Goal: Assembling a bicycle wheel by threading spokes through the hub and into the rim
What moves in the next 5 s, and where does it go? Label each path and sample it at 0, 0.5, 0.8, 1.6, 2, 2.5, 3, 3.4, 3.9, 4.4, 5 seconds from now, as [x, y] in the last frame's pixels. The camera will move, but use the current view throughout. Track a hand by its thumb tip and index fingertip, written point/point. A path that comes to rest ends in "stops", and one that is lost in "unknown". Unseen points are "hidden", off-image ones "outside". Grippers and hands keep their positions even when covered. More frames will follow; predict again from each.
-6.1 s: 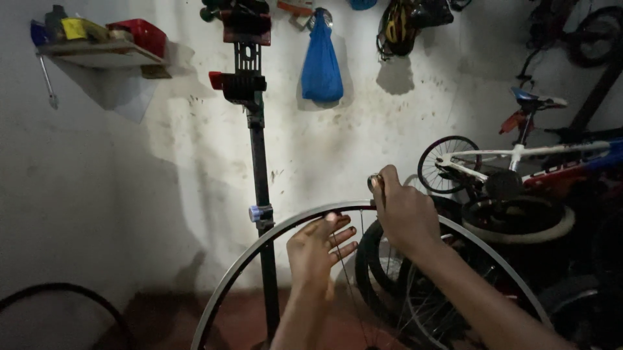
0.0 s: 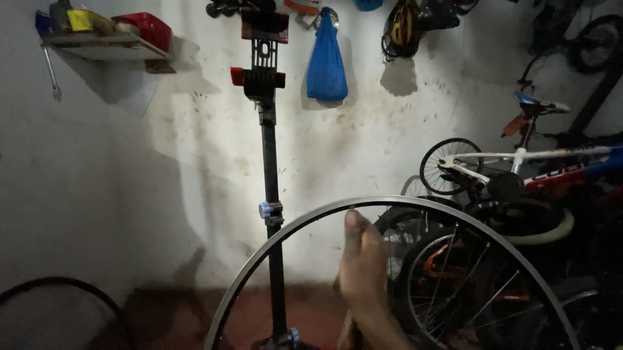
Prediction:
round metal spoke wrench: hidden [363, 226] [383, 210] [372, 170] [363, 173] stops
right hand: [352, 216]/[344, 221] [347, 219]/[350, 233] [366, 206]/[391, 192] [357, 169]/[375, 179] [353, 164]/[376, 181] [355, 164]/[376, 181] [356, 165]/[379, 178] [356, 169]/[379, 183] stops

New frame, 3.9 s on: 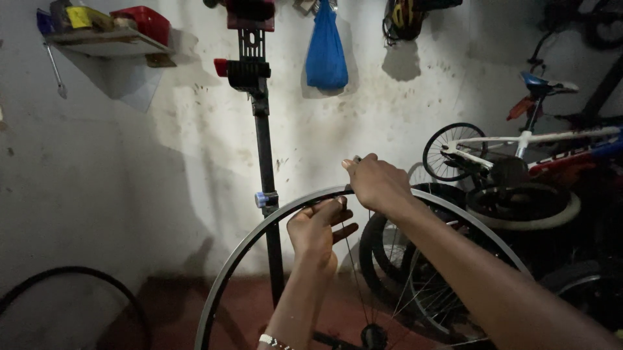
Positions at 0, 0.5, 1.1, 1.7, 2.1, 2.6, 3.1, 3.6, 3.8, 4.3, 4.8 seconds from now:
bicycle wheel with silver rim: [372, 277] [371, 276] [372, 276] [372, 275] [372, 274] [374, 273] [378, 274] [374, 273] [378, 269] [366, 264] [370, 263]
thin metal spoke: [353, 264] [352, 262] [353, 263] [354, 262] [353, 262] [356, 263] [355, 267] [352, 289] [354, 284] hidden hidden
left hand: [341, 199]/[340, 204] [339, 199]/[346, 201] [343, 202]/[339, 201] [343, 197]/[339, 203] [339, 200]/[348, 202] [346, 205]/[338, 204] [333, 208]/[350, 202] [345, 206]/[330, 188] stops
right hand: [345, 155]/[369, 172] [346, 155]/[369, 172] [348, 156]/[370, 173] [351, 160]/[370, 171] [349, 156]/[371, 173] [352, 161]/[372, 174] [354, 160]/[372, 175] [367, 171]/[380, 195] [378, 157]/[379, 182] [349, 182]/[339, 182] [351, 184]/[344, 187]

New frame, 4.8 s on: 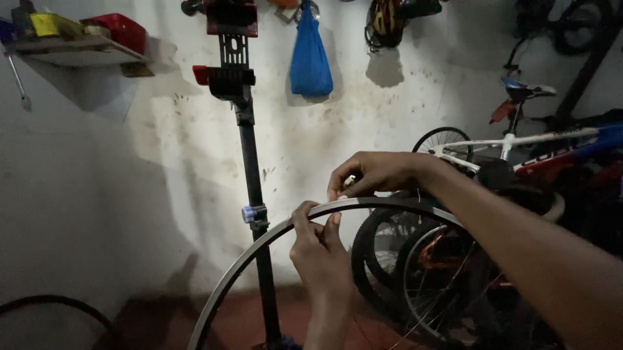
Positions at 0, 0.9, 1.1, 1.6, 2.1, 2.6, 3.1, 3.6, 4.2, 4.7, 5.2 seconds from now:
bicycle wheel with silver rim: [364, 287] [365, 302] [369, 305] [371, 308] [376, 312] [377, 314] [377, 313] [375, 313] [378, 314] [380, 308] [369, 301]
round metal spoke wrench: hidden [395, 174] [399, 201] [402, 208] [401, 214] [404, 236] [411, 239] [410, 242] [413, 239] [412, 237] [424, 210]
thin metal spoke: hidden [370, 264] [379, 266] [380, 269] [382, 277] [381, 278] [382, 278] [383, 278] [381, 278] [377, 269] [373, 261]
left hand: [332, 214]/[317, 204] [369, 251]/[383, 257] [374, 252]/[387, 252] [377, 253]/[392, 257] [379, 256]/[390, 248] [376, 256]/[392, 257] [375, 259]/[391, 258] [376, 258]/[396, 272] [376, 258]/[395, 268] [374, 257]/[389, 267] [369, 260]/[385, 266]
right hand: [340, 199]/[333, 203] [375, 170]/[373, 180] [383, 205]/[381, 212] [382, 214]/[379, 218] [380, 218]/[383, 223] [377, 237]/[366, 224] [378, 239]/[391, 220] [375, 243]/[366, 226] [376, 242]/[379, 228] [374, 240]/[379, 233] [402, 209]/[407, 208]

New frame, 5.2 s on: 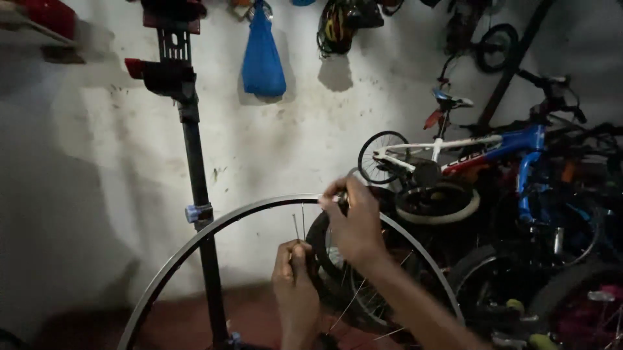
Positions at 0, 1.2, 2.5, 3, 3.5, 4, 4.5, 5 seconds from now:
bicycle wheel with silver rim: [295, 284] [302, 284] [302, 272] [299, 273] [306, 278] stops
thin metal spoke: [300, 248] hidden [285, 259] stops
left hand: [296, 247]/[310, 252] [281, 227]/[285, 237] [275, 199]/[283, 203] [275, 204]/[277, 200] [276, 206]/[278, 210] stops
right hand: [325, 200]/[328, 199] [314, 191]/[305, 195] [283, 170]/[268, 167] [284, 172]/[270, 170] [284, 175]/[274, 179] stops

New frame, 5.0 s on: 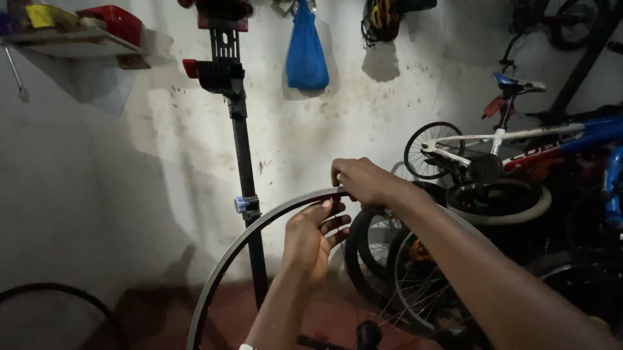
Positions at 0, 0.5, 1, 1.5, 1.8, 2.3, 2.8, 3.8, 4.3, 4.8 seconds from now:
bicycle wheel with silver rim: [365, 277] [363, 279] [364, 277] [364, 282] [365, 284] [368, 288] [369, 291] [370, 288] stops
left hand: [331, 202]/[337, 204] [338, 202]/[337, 205] [335, 203]/[337, 206] [337, 205]/[342, 205] [338, 204]/[338, 204] [333, 204]/[339, 208] [344, 201]/[342, 206] [341, 208]/[349, 204] [344, 204]/[345, 207] [348, 205]/[354, 206]
right hand: [343, 171]/[330, 174] [341, 171]/[331, 173] [343, 171]/[332, 174] [343, 173]/[334, 172] [342, 172]/[335, 177] [348, 171]/[336, 175] [349, 169]/[339, 173] [352, 171]/[342, 174] [351, 172]/[340, 173] [355, 172]/[342, 168]

